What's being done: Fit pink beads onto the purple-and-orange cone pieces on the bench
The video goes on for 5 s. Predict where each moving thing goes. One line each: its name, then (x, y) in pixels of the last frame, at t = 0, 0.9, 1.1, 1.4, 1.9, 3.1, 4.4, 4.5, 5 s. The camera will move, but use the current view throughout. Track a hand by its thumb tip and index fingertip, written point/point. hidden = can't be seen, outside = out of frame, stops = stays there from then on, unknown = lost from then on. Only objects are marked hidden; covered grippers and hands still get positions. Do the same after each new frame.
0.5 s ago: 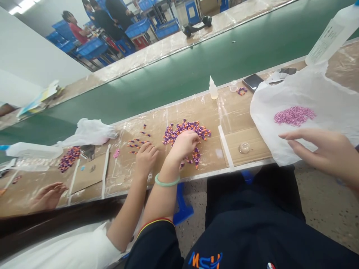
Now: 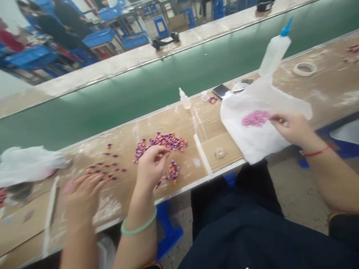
purple-and-orange cone piece: (169, 153) (193, 170) (193, 170) (193, 171) (212, 172) (238, 154) (234, 159) (235, 160) (233, 163)
small pink bead: hidden hidden (266, 118) (267, 119) (261, 137) hidden hidden hidden hidden
left hand: (165, 155)/(166, 158) (192, 171)/(190, 175) (192, 172)/(190, 175) (192, 172)/(191, 172) (213, 170)/(211, 173) (238, 155)/(238, 162) (233, 156)/(231, 163) stops
right hand: (273, 121)/(269, 121) (264, 122)/(267, 122) (262, 120)/(267, 118) (267, 122)/(266, 119) (260, 136)/(267, 140) (240, 154)/(244, 158) (239, 160)/(238, 164) (238, 160)/(239, 166) (238, 161)/(241, 167)

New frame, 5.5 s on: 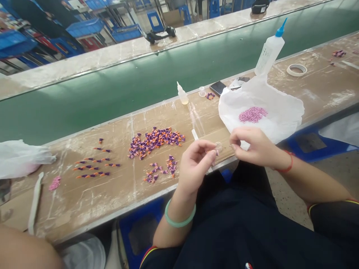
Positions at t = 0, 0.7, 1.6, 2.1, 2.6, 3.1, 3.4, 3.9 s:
purple-and-orange cone piece: (217, 152) (206, 158) (214, 166) (215, 166) (214, 166) (211, 163) (215, 160) hidden
left hand: (217, 151)/(215, 149) (209, 161)/(206, 160) (216, 171)/(212, 167) (217, 171)/(213, 167) (217, 170)/(212, 168) (214, 168)/(209, 165) (219, 165)/(214, 164) (172, 150)/(177, 149)
right hand: (235, 147)/(237, 151) (221, 145)/(225, 148) (221, 164)/(225, 170) (220, 165)/(225, 173) (219, 166)/(223, 175) (216, 163)/(215, 173) (219, 162)/(218, 169) (241, 138)/(238, 141)

